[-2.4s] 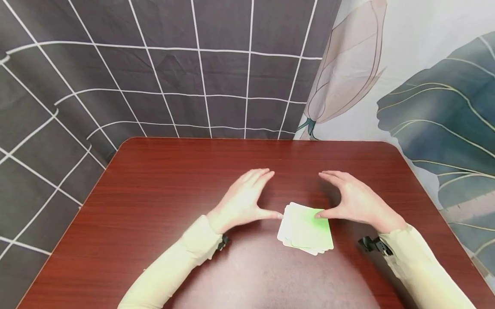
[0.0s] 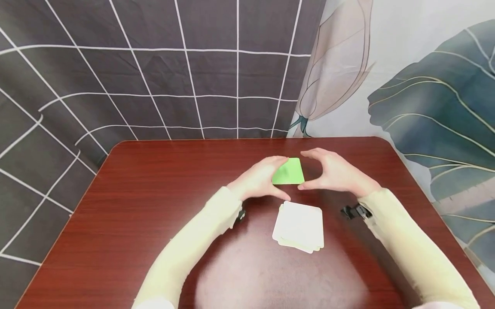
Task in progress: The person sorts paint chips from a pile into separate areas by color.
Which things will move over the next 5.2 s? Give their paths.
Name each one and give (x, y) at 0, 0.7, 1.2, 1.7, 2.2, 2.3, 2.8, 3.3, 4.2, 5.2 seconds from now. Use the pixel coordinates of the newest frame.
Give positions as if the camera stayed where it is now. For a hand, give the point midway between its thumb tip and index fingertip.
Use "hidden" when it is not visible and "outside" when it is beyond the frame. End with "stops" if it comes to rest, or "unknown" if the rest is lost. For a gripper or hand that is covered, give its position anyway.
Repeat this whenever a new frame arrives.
white paint chip: (301, 226) (301, 227) (301, 224) (302, 221) (275, 202) (265, 196) (237, 170) stops
left hand: (293, 179) (297, 226) (296, 222) (297, 221) (271, 201) (261, 194) (232, 170) (233, 170) (286, 209) (298, 224)
right hand: (304, 169) (311, 226) (311, 224) (312, 224) (287, 204) (278, 197) (248, 171) (246, 170) (302, 195) (315, 227)

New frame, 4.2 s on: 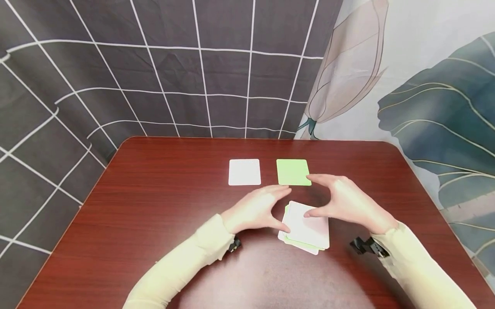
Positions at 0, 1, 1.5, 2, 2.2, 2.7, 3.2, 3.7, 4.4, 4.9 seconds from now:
white paint chip: (307, 226) (310, 224) (297, 209) (260, 182) (248, 168) (243, 170) stops
left hand: (293, 209) (304, 225) (290, 210) (254, 183) (243, 169) (238, 171) (238, 170) (240, 168) (279, 195) (304, 219)
right hand: (310, 196) (322, 229) (309, 213) (272, 184) (260, 169) (253, 171) (254, 172) (255, 168) (288, 177) (312, 210)

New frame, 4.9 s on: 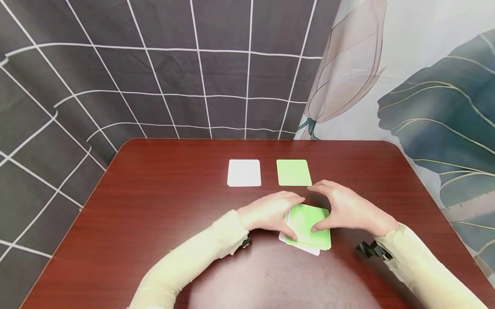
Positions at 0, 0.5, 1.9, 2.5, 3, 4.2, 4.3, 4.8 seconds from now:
green paint chip: (309, 226) (309, 225) (293, 167) (292, 170) stops
white paint chip: hidden hidden (306, 224) (306, 224) (306, 224) (308, 224) (308, 224) (294, 207)
left hand: (304, 220) (304, 223) (291, 166) (291, 170) (296, 175) (305, 226) (306, 225) (293, 209)
right hand: (313, 210) (318, 230) (303, 167) (302, 170) (309, 175) (319, 228) (319, 228) (306, 210)

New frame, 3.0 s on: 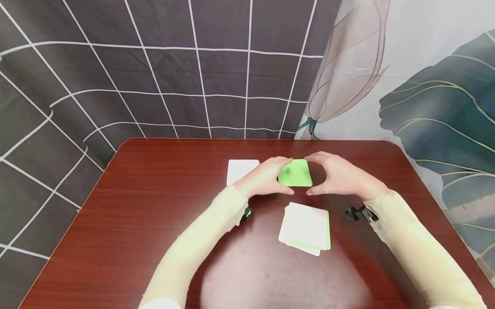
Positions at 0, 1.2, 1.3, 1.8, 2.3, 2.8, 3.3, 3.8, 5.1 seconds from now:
white paint chip: (306, 225) (308, 226) (308, 226) (294, 209) (250, 171) (242, 172) stops
left hand: (296, 176) (306, 227) (306, 226) (293, 210) (249, 170) (241, 170) (243, 169) (272, 181) (307, 222)
right hand: (310, 176) (320, 229) (320, 229) (307, 212) (263, 173) (253, 172) (253, 167) (277, 175) (319, 227)

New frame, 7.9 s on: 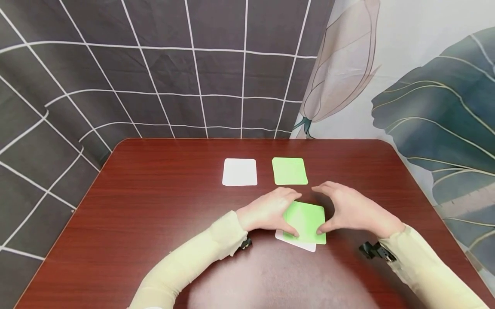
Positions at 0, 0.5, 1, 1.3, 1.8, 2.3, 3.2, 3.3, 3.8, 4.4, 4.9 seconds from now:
green paint chip: (305, 223) (305, 224) (305, 215) (300, 193) (293, 162) (289, 168) stops
left hand: (303, 214) (302, 224) (299, 215) (294, 194) (289, 162) (284, 169) (285, 167) (286, 167) (296, 185) (302, 223) (301, 226)
right hand: (318, 211) (319, 228) (317, 218) (312, 195) (306, 163) (300, 169) (299, 168) (299, 167) (307, 177) (316, 214) (315, 228)

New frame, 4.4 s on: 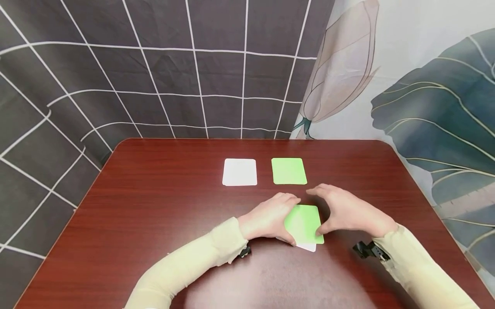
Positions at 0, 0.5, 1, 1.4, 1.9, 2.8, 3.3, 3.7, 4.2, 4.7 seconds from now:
green paint chip: (302, 224) (303, 225) (305, 230) (304, 226) (302, 222) (297, 212) (294, 169) (290, 157) (288, 167) (289, 168)
left hand: (301, 223) (300, 226) (298, 224) (299, 222) (299, 217) (295, 212) (290, 169) (286, 159) (284, 169) (286, 168)
right hand: (315, 213) (314, 228) (315, 227) (315, 232) (310, 227) (306, 214) (306, 170) (302, 158) (299, 169) (300, 167)

